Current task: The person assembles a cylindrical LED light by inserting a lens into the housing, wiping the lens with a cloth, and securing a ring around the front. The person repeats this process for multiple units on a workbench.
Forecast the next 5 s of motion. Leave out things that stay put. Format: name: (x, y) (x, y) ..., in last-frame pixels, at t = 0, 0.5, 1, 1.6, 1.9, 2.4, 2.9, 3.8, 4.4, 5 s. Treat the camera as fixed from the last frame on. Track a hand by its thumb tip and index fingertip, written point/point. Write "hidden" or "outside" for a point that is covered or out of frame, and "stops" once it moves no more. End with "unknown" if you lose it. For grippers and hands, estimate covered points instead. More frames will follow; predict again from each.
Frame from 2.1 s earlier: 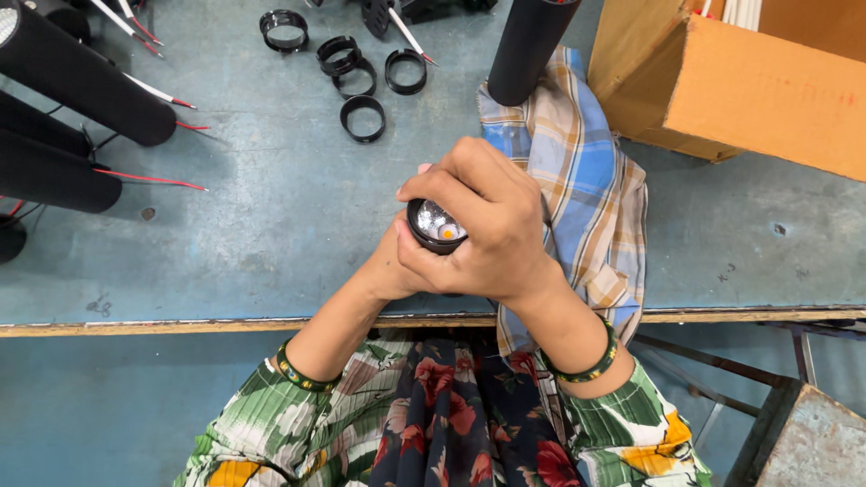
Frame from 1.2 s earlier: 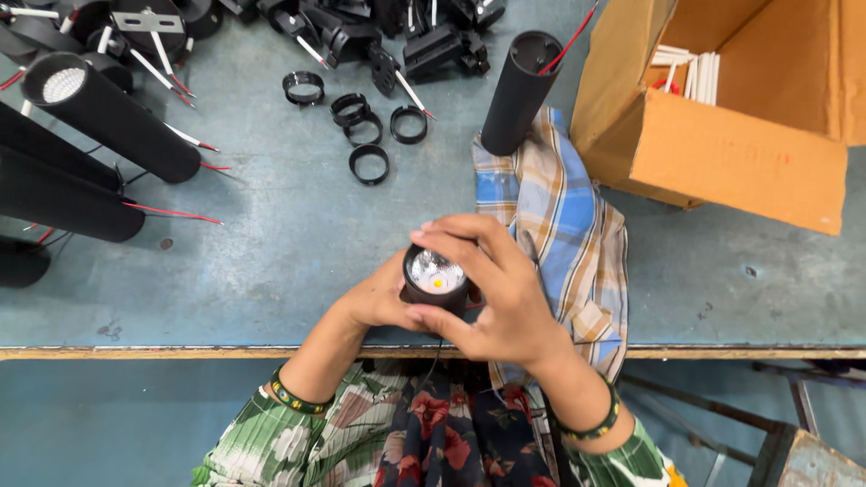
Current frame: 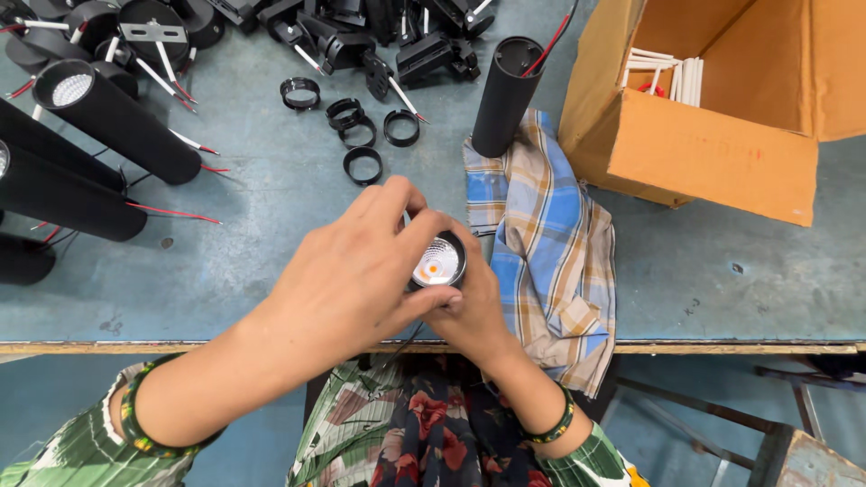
black cylindrical LED light with reflector lens and front ring: (434, 264) (440, 268) (436, 267) (438, 268) (434, 268) (419, 242) (414, 227) (395, 240) (401, 255) (394, 238)
left hand: (451, 302)/(436, 229) (459, 300)/(450, 235) (452, 296)/(449, 228) (453, 300)/(445, 232) (453, 297)/(440, 225) (406, 233)/(429, 212) (395, 212)/(406, 191) (393, 271)/(388, 245) (400, 270)/(396, 254) (419, 271)/(396, 184)
right hand: (407, 287)/(446, 219) (410, 300)/(450, 231) (412, 301)/(451, 232) (411, 301)/(454, 233) (407, 301)/(451, 230) (399, 280)/(432, 238) (396, 262)/(429, 221) (394, 278)/(411, 241) (404, 270)/(418, 245) (432, 220)/(429, 195)

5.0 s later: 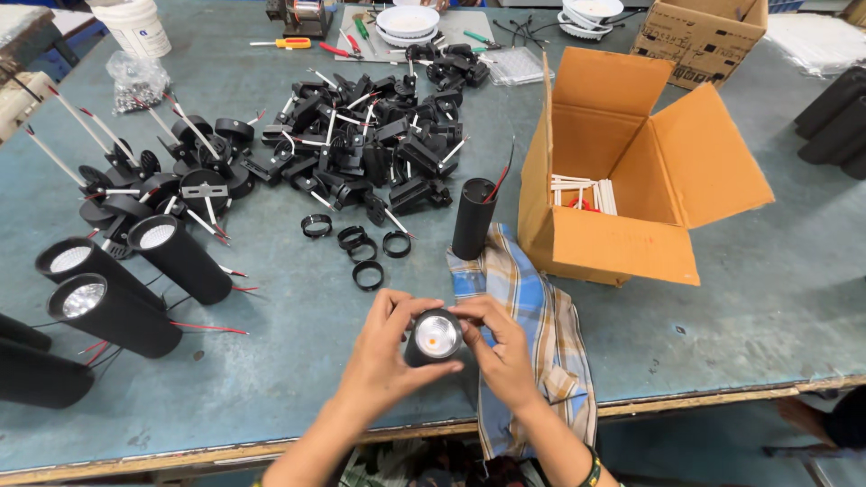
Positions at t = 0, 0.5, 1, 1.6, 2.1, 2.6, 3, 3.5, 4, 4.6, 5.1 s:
black cylindrical LED light with reflector lens and front ring: (432, 342) (414, 342) (420, 387) (423, 405) (416, 420) (416, 416) (417, 413) (422, 408) (419, 412) (436, 412) (449, 387)
left hand: (455, 368)/(433, 300) (416, 350)/(402, 308) (411, 351)/(405, 352) (413, 366)/(407, 371) (407, 378)/(403, 380) (406, 375)/(405, 378) (405, 378)/(406, 376) (414, 370)/(415, 371) (407, 377)/(406, 375) (425, 379)/(419, 374) (430, 353)/(432, 350)
right hand: (458, 325)/(454, 305) (438, 341)/(437, 307) (439, 340)/(439, 349) (436, 358)/(448, 370) (432, 368)/(443, 385) (432, 366)/(440, 380) (433, 368)/(425, 371) (451, 367)/(435, 367) (444, 370)/(429, 372) (459, 385)/(445, 370) (478, 354)/(455, 345)

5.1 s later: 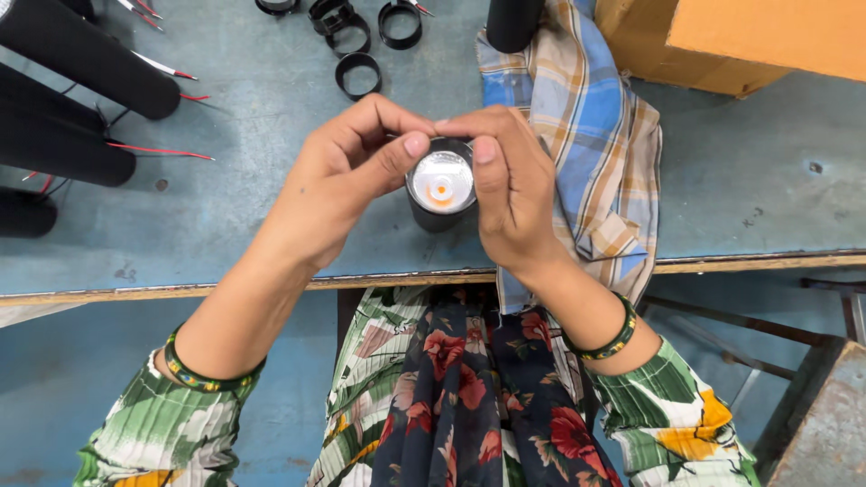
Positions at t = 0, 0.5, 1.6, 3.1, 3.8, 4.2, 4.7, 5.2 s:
black cylindrical LED light with reflector lens and front ring: (441, 187) (430, 183) (448, 165) (457, 160) (457, 165) (440, 161) (425, 142) (431, 133)
left hand: (414, 138)/(421, 136) (405, 136)/(401, 126) (443, 193)/(473, 110) (449, 182)/(474, 98) (444, 186)/(467, 107) (438, 181)/(455, 105) (446, 198)/(426, 83) (432, 172)/(412, 88)
right hand: (485, 139)/(453, 128) (468, 130)/(440, 130) (440, 213)/(463, 137) (451, 203)/(474, 129) (450, 207)/(472, 133) (440, 204)/(466, 125) (452, 169)/(459, 106) (469, 162)/(470, 99)

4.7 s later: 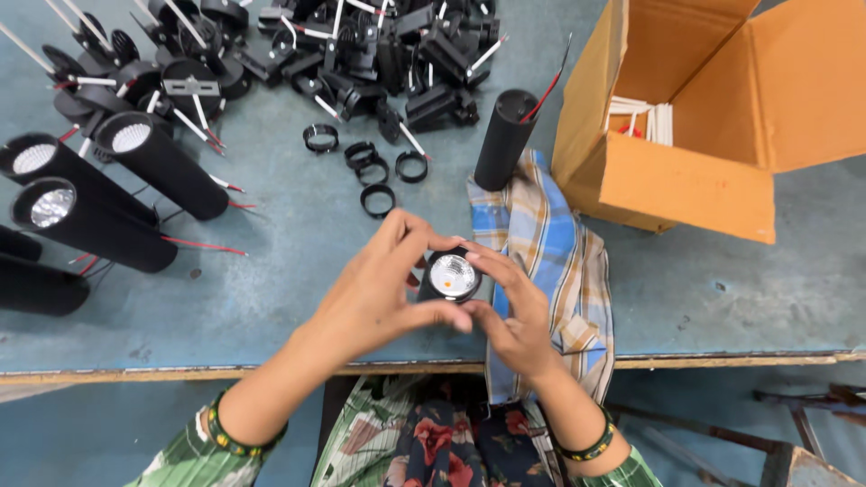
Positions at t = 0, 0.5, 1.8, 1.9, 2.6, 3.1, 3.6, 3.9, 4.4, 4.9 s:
black cylindrical LED light with reflector lens and front ring: (447, 281) (449, 273) (449, 291) (447, 289) (447, 259) (454, 260) (451, 284) (465, 280) (471, 278) (460, 298)
left hand: (464, 327)/(451, 241) (451, 304)/(440, 243) (444, 257)/(444, 246) (443, 261)/(445, 244) (454, 287)/(457, 211) (452, 280)/(460, 218) (461, 237)/(451, 228) (473, 219)/(466, 216) (480, 226)/(472, 218) (464, 266)/(465, 250)
right hand: (464, 301)/(472, 255) (478, 296)/(478, 249) (460, 317)/(495, 263) (459, 316)/(500, 265) (453, 299)/(486, 240) (465, 298)/(494, 248) (477, 305)/(492, 248) (484, 276)/(501, 222) (488, 281)/(506, 223) (470, 315)/(498, 252)

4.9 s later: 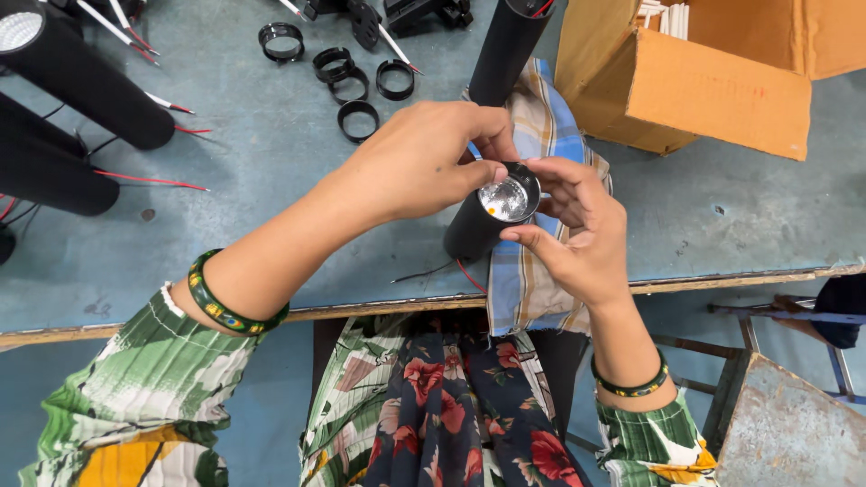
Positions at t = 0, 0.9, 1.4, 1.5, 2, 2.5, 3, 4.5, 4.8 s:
black cylindrical LED light with reflector lens and front ring: (492, 211) (492, 232) (484, 245) (484, 245) (495, 231) (497, 231) (497, 231) (503, 167) (506, 150)
left hand: (500, 174)/(499, 157) (502, 258)/(508, 185) (496, 283)/(500, 200) (493, 285)/(501, 210) (501, 261)/(512, 188) (510, 258)/(507, 197) (507, 255)/(502, 197) (497, 154)/(519, 146) (494, 130)/(521, 126)
right hand: (502, 229)/(533, 160) (511, 240)/(531, 191) (500, 257)/(525, 194) (495, 263)/(532, 187) (498, 247)/(520, 185) (494, 255)/(523, 184) (498, 250)/(526, 185) (498, 202)/(517, 179) (502, 187)/(517, 165)

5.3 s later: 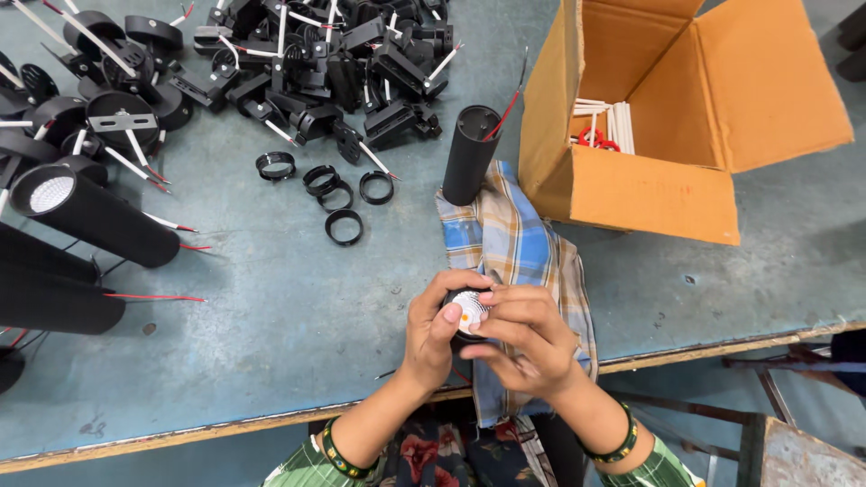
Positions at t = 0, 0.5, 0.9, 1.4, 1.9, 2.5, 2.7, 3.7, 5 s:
black cylindrical LED light with reflector lens and front ring: (465, 317) (460, 305) (461, 313) (466, 324) (466, 365) (466, 336) (463, 309) (449, 337) (464, 334)
left hand: (454, 309)/(481, 285) (448, 297)/(475, 276) (450, 303)/(477, 280) (454, 305)/(480, 285) (455, 350)/(461, 294) (458, 361)/(452, 348) (456, 339)/(452, 328) (562, 293)/(543, 249) (583, 311)/(537, 275)
right hand: (460, 352)/(481, 325) (454, 334)/(467, 318) (454, 344)/(472, 322) (459, 354)/(469, 323) (474, 391)/(509, 348) (476, 358)/(491, 340) (472, 344)/(487, 323) (420, 354)/(432, 315) (430, 344)/(434, 305)

